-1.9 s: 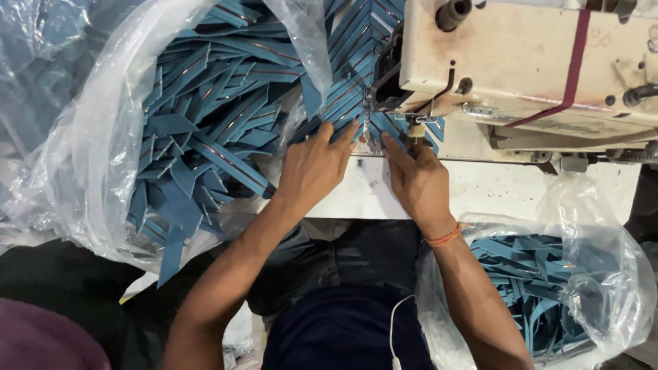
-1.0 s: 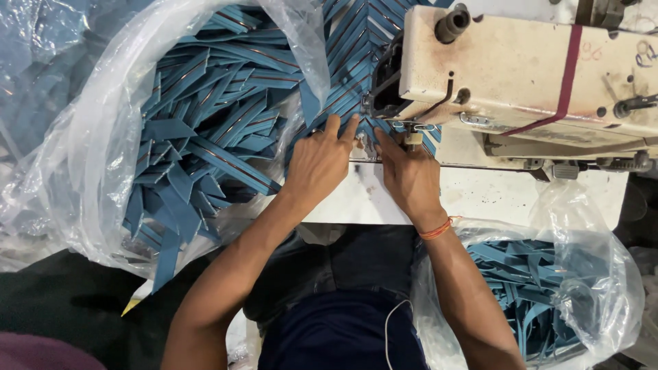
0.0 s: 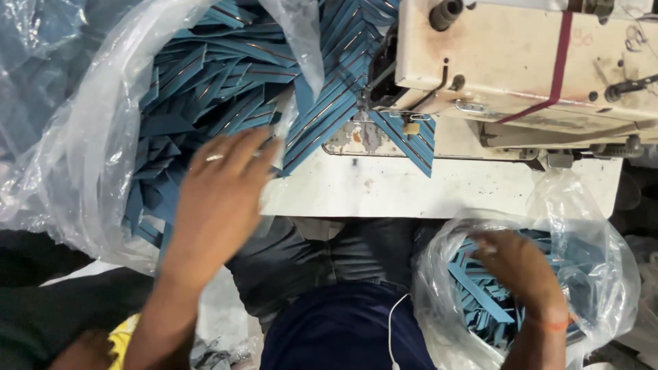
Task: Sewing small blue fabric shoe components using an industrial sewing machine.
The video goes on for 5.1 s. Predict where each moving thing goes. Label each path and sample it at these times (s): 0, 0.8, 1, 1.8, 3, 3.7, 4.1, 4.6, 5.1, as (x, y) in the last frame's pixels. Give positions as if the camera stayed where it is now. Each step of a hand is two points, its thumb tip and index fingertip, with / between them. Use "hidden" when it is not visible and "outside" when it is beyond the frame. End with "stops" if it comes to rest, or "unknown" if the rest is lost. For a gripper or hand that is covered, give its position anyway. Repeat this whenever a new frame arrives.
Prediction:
blue fabric strip: hidden (292, 160) (290, 160) (293, 151) (320, 127) (320, 127) (320, 127) hidden hidden
blue fabric strip: hidden (399, 143) (385, 142) (392, 125) (394, 141) (394, 141) (394, 141) (394, 141) hidden
blue fabric strip: hidden hidden hidden hidden hidden (332, 140) (340, 143) (290, 156) (288, 151)
blue fabric strip: hidden hidden hidden hidden hidden hidden (498, 242) (370, 131) (370, 119)
left hand: (256, 186)/(276, 143) (342, 147)/(354, 118) (338, 150)/(350, 119) (339, 138)/(345, 106) (247, 160)/(246, 154) (330, 161)/(330, 131) (337, 168)/(344, 138) (336, 143)/(346, 116) (338, 135)/(344, 110)
right hand: (473, 241)/(473, 233) (383, 143)/(391, 132) (376, 147)/(379, 126) (366, 132)/(369, 115) (468, 269)/(478, 252) (479, 281)/(478, 265) (500, 250)/(488, 244) (372, 149)/(375, 129) (371, 138)/(370, 120)

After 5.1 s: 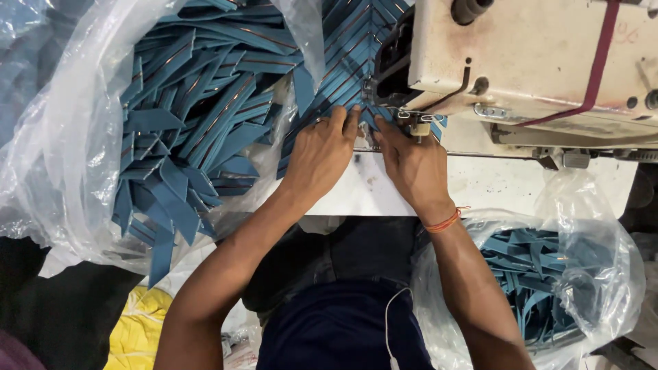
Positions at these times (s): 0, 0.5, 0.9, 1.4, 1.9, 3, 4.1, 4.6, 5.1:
blue fabric strip: (290, 150) (291, 147) (288, 146) (338, 141) stops
blue fabric strip: (378, 119) (377, 116) (383, 112) (421, 149) stops
clear plastic bag of blue strips: (533, 283) (533, 283) (533, 283) (533, 283) (541, 292) (543, 293) (524, 286) (527, 292) (527, 292)
bunch of blue fabric strips: hidden hidden hidden (534, 280) (534, 280) (511, 274) (541, 243) stops
blue fabric strip: hidden hidden hidden hidden hidden hidden (462, 191) (465, 197) (452, 201)
left hand: (343, 135)/(350, 107) (343, 128)/(351, 99) (345, 117)/(352, 83) (450, 253)/(432, 233) (451, 278)/(435, 246) (441, 261)/(479, 236) (439, 213)/(430, 188) (445, 217)/(449, 200) (435, 208)/(440, 192)
right hand: (379, 139)/(378, 120) (378, 128)/(379, 115) (380, 124)/(386, 110) (480, 324)/(511, 268) (479, 329)/(473, 265) (494, 302)/(520, 271) (556, 276)/(562, 259) (517, 199)/(515, 191) (477, 237)/(467, 219)

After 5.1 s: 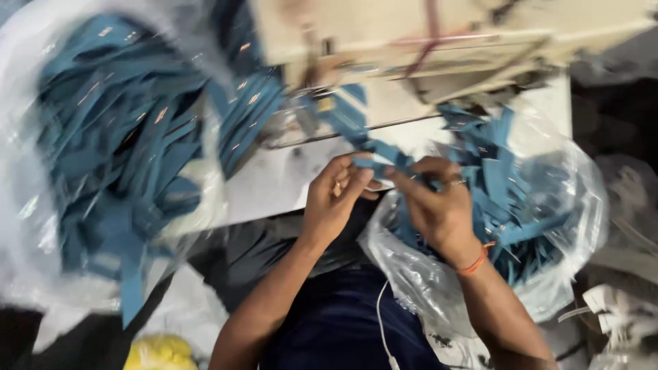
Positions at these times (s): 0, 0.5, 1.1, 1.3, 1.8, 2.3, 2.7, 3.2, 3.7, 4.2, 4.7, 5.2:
blue fabric strip: (386, 164) (347, 155) (320, 121) (320, 116) (320, 110) (324, 109) (323, 111) (335, 125) hidden hidden hidden hidden
blue fabric strip: hidden hidden (231, 174) (246, 176) (239, 168) (244, 159) (229, 155) (247, 140) hidden hidden hidden hidden
blue fabric strip: hidden hidden hidden hidden hidden hidden hidden (386, 147) (300, 112) (298, 109) (288, 103) (318, 127)
blue fabric strip: hidden hidden hidden hidden hidden hidden hidden (163, 121) (234, 180) (240, 178) (249, 161) (256, 113)
left hand: (367, 174)/(370, 158) (185, 165)/(170, 145) (281, 130)/(283, 105) (291, 133)/(292, 108) (283, 125)/(286, 104) (289, 126)/(284, 96) (261, 110)/(263, 86) (177, 141)/(151, 124) (281, 129)/(279, 113) (284, 129)/(282, 112) (286, 99)/(280, 98) (228, 116)/(228, 95)
right hand: (410, 190)/(393, 174) (342, 172)/(338, 142) (319, 138)/(314, 115) (318, 135)/(312, 113) (315, 132)/(308, 110) (313, 122)/(307, 105) (322, 118)/(328, 97) (401, 131)/(402, 127) (323, 131)/(310, 118) (316, 131)/(301, 115) (307, 111)/(309, 102) (384, 124)/(395, 120)

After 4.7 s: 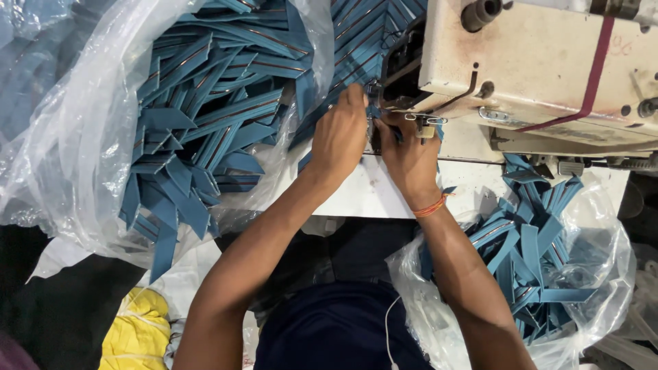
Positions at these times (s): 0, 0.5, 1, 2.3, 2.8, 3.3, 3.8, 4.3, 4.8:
blue fabric strip: (380, 115) (404, 148) (404, 148) hidden hidden hidden hidden hidden hidden
blue fabric strip: (306, 154) (334, 111) (334, 111) hidden hidden hidden hidden hidden hidden
blue fabric strip: hidden hidden (302, 143) (299, 160) (325, 140) (325, 140) hidden hidden hidden
blue fabric strip: hidden hidden (446, 216) (398, 136) (404, 160) (404, 160) hidden hidden hidden
blue fabric strip: hidden hidden hidden hidden hidden (269, 128) (285, 166) (282, 177) (289, 172)
blue fabric strip: hidden hidden hidden hidden hidden (521, 201) (389, 141) (400, 151) (389, 153)
left hand: (361, 102)/(356, 100) (305, 105)/(313, 85) (293, 132)/(293, 117) (352, 118)/(353, 99) (284, 110)/(289, 94) (262, 134)/(254, 120) (358, 134)/(348, 130) (359, 154)/(342, 148) (355, 136)/(351, 127)
right hand: (382, 122)/(388, 114) (459, 159)/(469, 158) (449, 204)/(441, 191) (378, 123)/(380, 113) (438, 147)/(434, 131) (535, 207)/(526, 190) (391, 149)/(398, 116) (389, 149)/(397, 134) (380, 147)/(383, 134)

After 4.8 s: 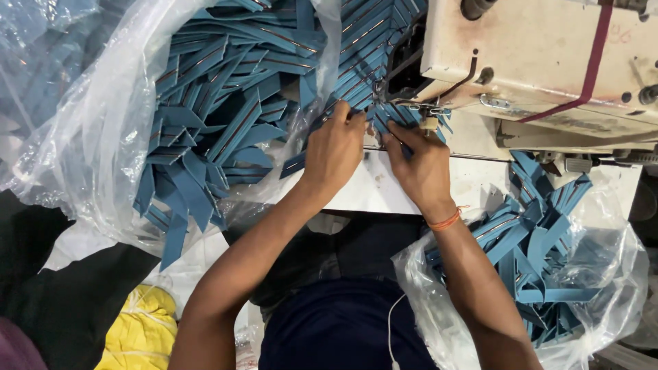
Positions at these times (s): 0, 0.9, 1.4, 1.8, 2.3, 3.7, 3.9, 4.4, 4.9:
blue fabric strip: (299, 161) (311, 155) (313, 152) (339, 102) (327, 125) hidden hidden hidden hidden
blue fabric strip: (397, 140) (395, 129) (394, 118) (403, 108) (407, 129) hidden hidden hidden hidden
blue fabric strip: hidden hidden hidden hidden (256, 132) (299, 159) (302, 159) (310, 149) (331, 110)
blue fabric strip: hidden hidden hidden hidden (539, 187) (393, 118) (392, 117) (391, 108) (403, 113)
left hand: (363, 127)/(359, 119) (364, 111)/(359, 108) (367, 109)/(360, 99) (362, 91)/(356, 83) (241, 125)/(234, 122) (357, 124)/(362, 106) (358, 124)/(361, 104) (359, 117)/(363, 89) (352, 102)/(358, 80)
right hand: (388, 138)/(391, 124) (382, 132)/(387, 115) (385, 120)/(390, 105) (400, 122)/(411, 114) (520, 179)/(526, 180) (385, 134)/(388, 115) (384, 132)/(387, 114) (385, 120)/(388, 99) (397, 118)/(401, 106)

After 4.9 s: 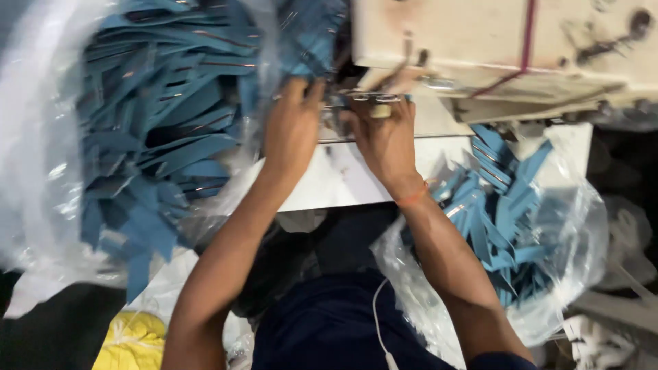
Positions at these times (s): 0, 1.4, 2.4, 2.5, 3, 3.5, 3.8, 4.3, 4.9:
blue fabric strip: hidden (361, 109) (356, 116) (357, 116) (356, 111) (375, 129) hidden hidden hidden
blue fabric strip: hidden hidden hidden hidden hidden (278, 104) (264, 155) (293, 104) (298, 96)
blue fabric strip: hidden hidden hidden hidden hidden (486, 158) (375, 121) (356, 112) (353, 106)
left hand: (313, 104)/(316, 82) (328, 119)/(331, 107) (325, 119)/(324, 102) (325, 116)/(323, 100) (326, 109)/(322, 87) (261, 118)/(262, 106) (315, 125)/(326, 105) (324, 118)/(318, 105) (322, 109)/(316, 106)
right hand: (360, 116)/(362, 104) (366, 130)/(362, 116) (345, 112)/(353, 107) (343, 109)/(354, 107) (354, 133)/(359, 105) (481, 159)/(487, 153) (374, 134)/(380, 119) (351, 133)/(351, 115) (346, 126)/(346, 107)

